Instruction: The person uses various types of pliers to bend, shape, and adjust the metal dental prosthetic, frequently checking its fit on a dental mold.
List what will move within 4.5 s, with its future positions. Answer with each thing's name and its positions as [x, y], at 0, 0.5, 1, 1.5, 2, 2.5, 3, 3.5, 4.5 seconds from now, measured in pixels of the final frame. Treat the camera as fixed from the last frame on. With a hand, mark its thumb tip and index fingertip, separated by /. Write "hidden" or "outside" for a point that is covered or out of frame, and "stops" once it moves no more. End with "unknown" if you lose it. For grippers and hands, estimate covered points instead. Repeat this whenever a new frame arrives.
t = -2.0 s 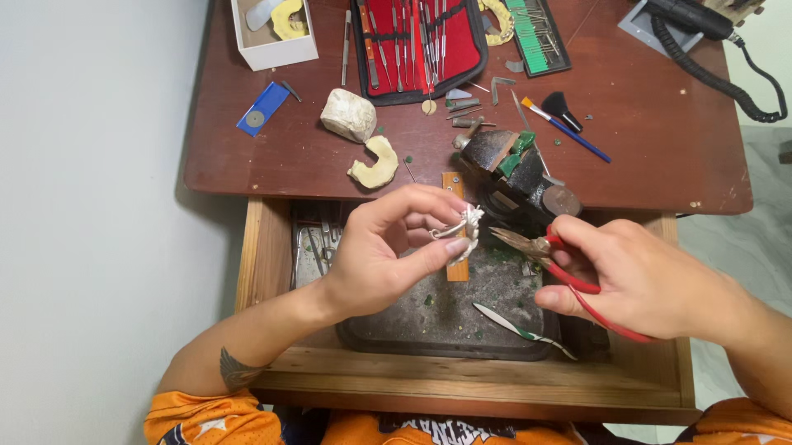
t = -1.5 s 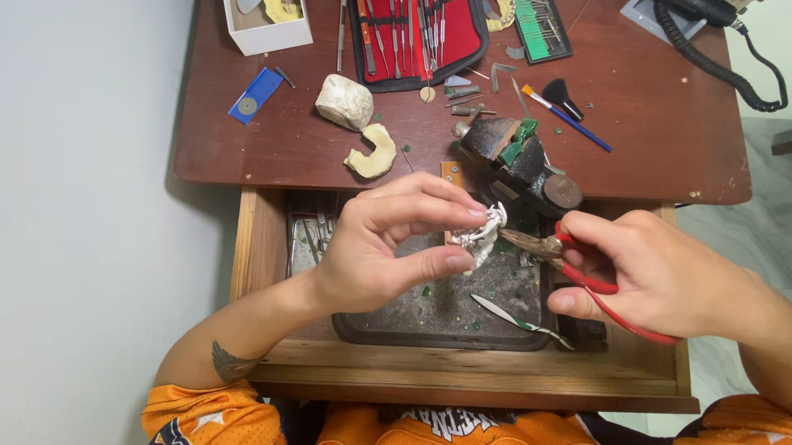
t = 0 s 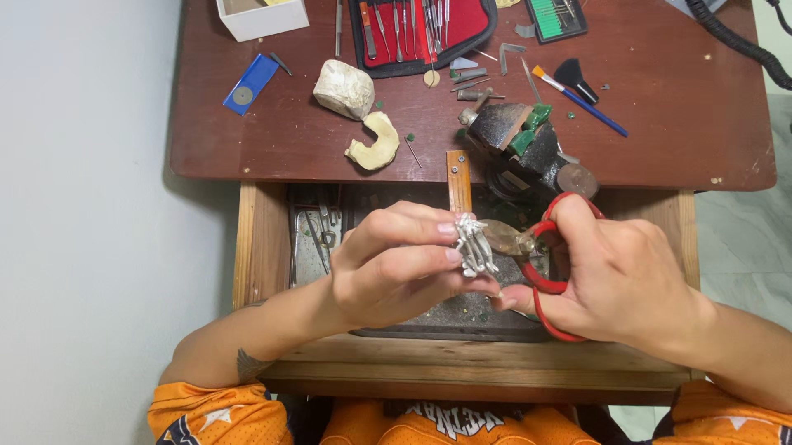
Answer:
red-handled metal snips: [532, 245] [527, 269] [523, 270] [630, 245] [586, 264] [590, 271] [605, 246] [595, 251] [555, 243]
silver dental prosthetic: [473, 245] [487, 239] [459, 229] [500, 242] [507, 267] [510, 275] [502, 264] [464, 246] [462, 221]
left hand: [479, 285]/[451, 262] [483, 270]/[451, 220] [469, 257]/[440, 201] [486, 270]/[477, 242] [489, 291]/[478, 267] [494, 302]/[483, 274] [495, 289]/[486, 256] [464, 279]/[452, 218] [466, 241]/[461, 196]
right hand: [500, 300]/[563, 231] [512, 306]/[528, 262] [534, 317]/[517, 273] [526, 280]/[589, 237] [507, 299]/[539, 264] [511, 305]/[546, 272] [513, 291]/[540, 252] [565, 309]/[608, 234] [528, 284]/[632, 235]

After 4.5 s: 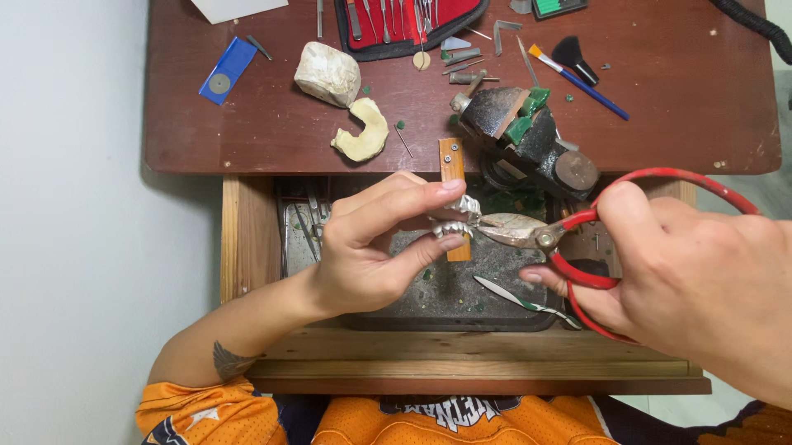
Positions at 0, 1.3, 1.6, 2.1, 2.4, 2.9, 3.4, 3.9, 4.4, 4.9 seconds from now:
red-handled metal snips: [554, 235] [534, 222] [537, 220] [544, 223] [542, 224] [541, 220] [545, 225] [544, 231] [542, 217] [546, 221]
silver dental prosthetic: [455, 216] [444, 208] [439, 203] [449, 213] [448, 216] [446, 210] [451, 215] [446, 220] [441, 201] [454, 212]
left hand: [460, 237]/[454, 190] [450, 225]/[433, 184] [444, 225]/[430, 180] [449, 235]/[435, 193] [450, 237]/[429, 201] [445, 232]/[424, 195] [449, 235]/[428, 203] [444, 237]/[422, 209] [441, 210]/[419, 188] [449, 221]/[427, 199]
right hand: [526, 278]/[636, 226] [576, 207]/[645, 223] [541, 220]/[644, 237] [517, 276]/[654, 219] [512, 266]/[654, 220] [522, 252]/[655, 214] [519, 271]/[660, 219] [536, 237]/[654, 242] [518, 249]/[655, 199] [523, 257]/[661, 206]

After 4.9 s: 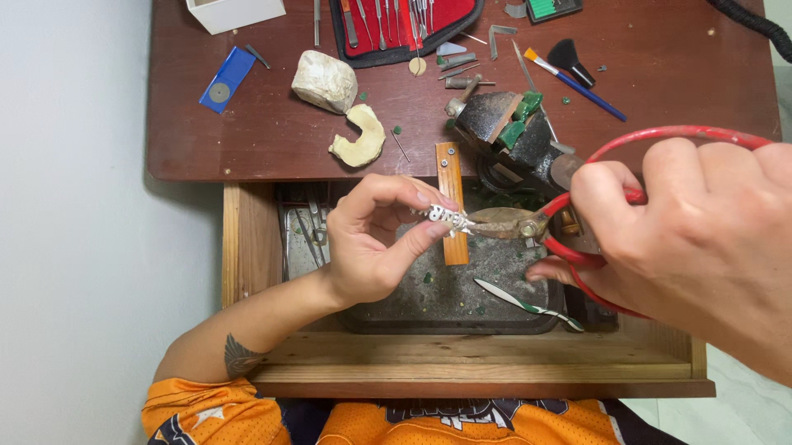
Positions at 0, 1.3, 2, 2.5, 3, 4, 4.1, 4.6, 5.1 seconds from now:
red-handled metal snips: [541, 226] [542, 236] [556, 261] [553, 262] [548, 269] [546, 282] [545, 282] [547, 279] [549, 264]
silver dental prosthetic: [448, 219] [457, 225] [461, 256] [462, 262] [463, 268] [456, 287] [458, 288] [464, 278] [464, 265]
left hand: [444, 228]/[421, 206] [450, 233]/[437, 210] [450, 259]/[448, 234] [456, 270]/[454, 242] [457, 276]/[454, 251] [446, 277]/[460, 258] [447, 277]/[463, 258] [457, 272]/[468, 246] [459, 258]/[463, 234]
right hand: [518, 262]/[656, 210] [522, 289]/[654, 217] [544, 327]/[616, 220] [545, 333]/[608, 219] [528, 302]/[637, 239] [558, 367]/[625, 256] [558, 367]/[619, 256] [563, 360]/[619, 256] [560, 346]/[616, 245]

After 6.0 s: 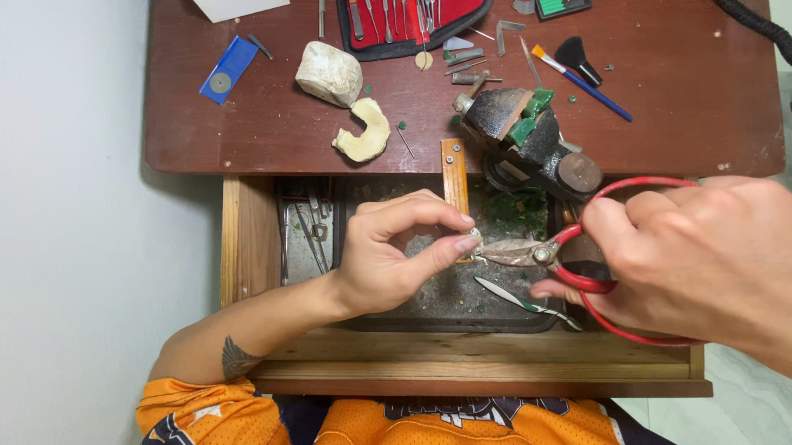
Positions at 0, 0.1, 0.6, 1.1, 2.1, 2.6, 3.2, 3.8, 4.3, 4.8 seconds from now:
red-handled metal snips: [553, 252] [550, 252] [553, 249] [558, 245] [550, 246] [548, 241] [548, 236] [557, 240] [546, 240] [546, 240]
silver dental prosthetic: [474, 241] [474, 238] [475, 238] [475, 239] [473, 235] [463, 220] [467, 231] [473, 239] [470, 241] [468, 235]
left hand: [471, 242]/[467, 228] [468, 238]/[465, 221] [467, 235]/[465, 222] [468, 241]/[463, 224] [467, 238]/[465, 219] [468, 232]/[475, 195] [471, 239]/[478, 221] [479, 253]/[486, 230] [473, 249]/[477, 228] [470, 245]/[475, 227]
right hand: [537, 282]/[630, 233] [541, 273]/[617, 231] [537, 330]/[632, 230] [535, 307]/[614, 223] [551, 255]/[634, 225] [573, 222]/[630, 226] [572, 216]/[635, 223] [629, 191]/[650, 222] [538, 286]/[601, 199] [561, 227]/[640, 238]

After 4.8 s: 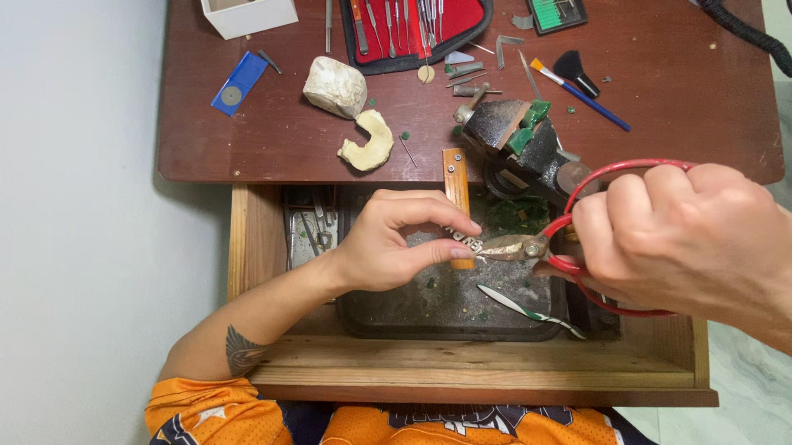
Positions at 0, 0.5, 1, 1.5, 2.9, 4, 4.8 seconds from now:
red-handled metal snips: [544, 246] [542, 241] [630, 210] [633, 260] [666, 24] [591, 273] [537, 275]
silver dental prosthetic: [468, 241] [463, 236] [459, 228] [487, 230] [466, 269] [474, 267] [464, 282]
silver casting sprue piece: hidden hidden [470, 257] [509, 260] [639, 85] stops
left hand: [470, 251]/[475, 233] [465, 248]/[470, 228] [456, 234]/[450, 210] [468, 225]/[456, 219] [457, 275]/[437, 261] [473, 291]/[457, 264] [464, 301]/[456, 284]
right hand: [559, 233]/[636, 243] [549, 231]/[624, 221] [563, 248]/[594, 233] [513, 272]/[566, 240] [643, 67]/[674, 51] [537, 324]/[595, 233] [483, 319]/[570, 251]

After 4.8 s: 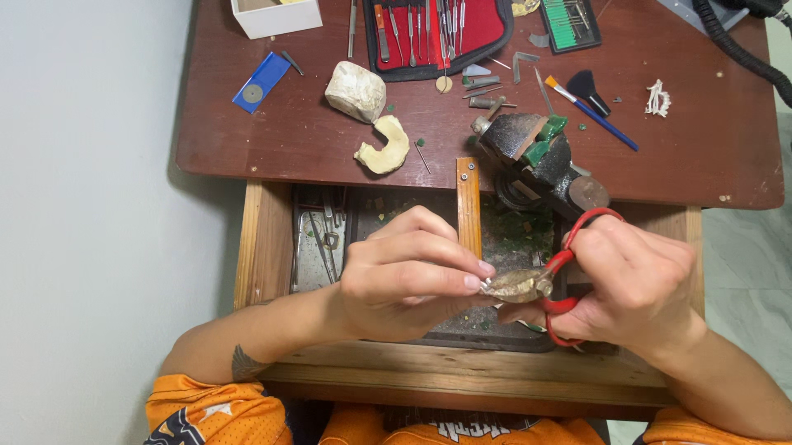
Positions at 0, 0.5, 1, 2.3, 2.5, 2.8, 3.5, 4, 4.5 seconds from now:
red-handled metal snips: [548, 283] [548, 275] [562, 270] [625, 271] [621, 271] [619, 266] [610, 260] [606, 260] [533, 252]
silver dental prosthetic: [484, 284] [490, 285] [488, 286] [504, 311] [501, 309] [493, 300] [494, 298] [496, 303] [470, 265]
left hand: [483, 302]/[477, 285] [488, 299]/[483, 286] [485, 293]/[478, 287] [488, 317]/[499, 309] [483, 308]/[496, 313] [476, 306]/[488, 305] [479, 309]/[484, 302] [496, 307]/[494, 284] [463, 258]/[479, 231]
right hand: [494, 324]/[582, 261] [503, 308]/[586, 266] [522, 314]/[569, 256] [523, 314]/[564, 281] [519, 315]/[560, 279] [517, 311]/[559, 276] [511, 307]/[555, 271] [510, 312]/[551, 272] [482, 295]/[554, 218]

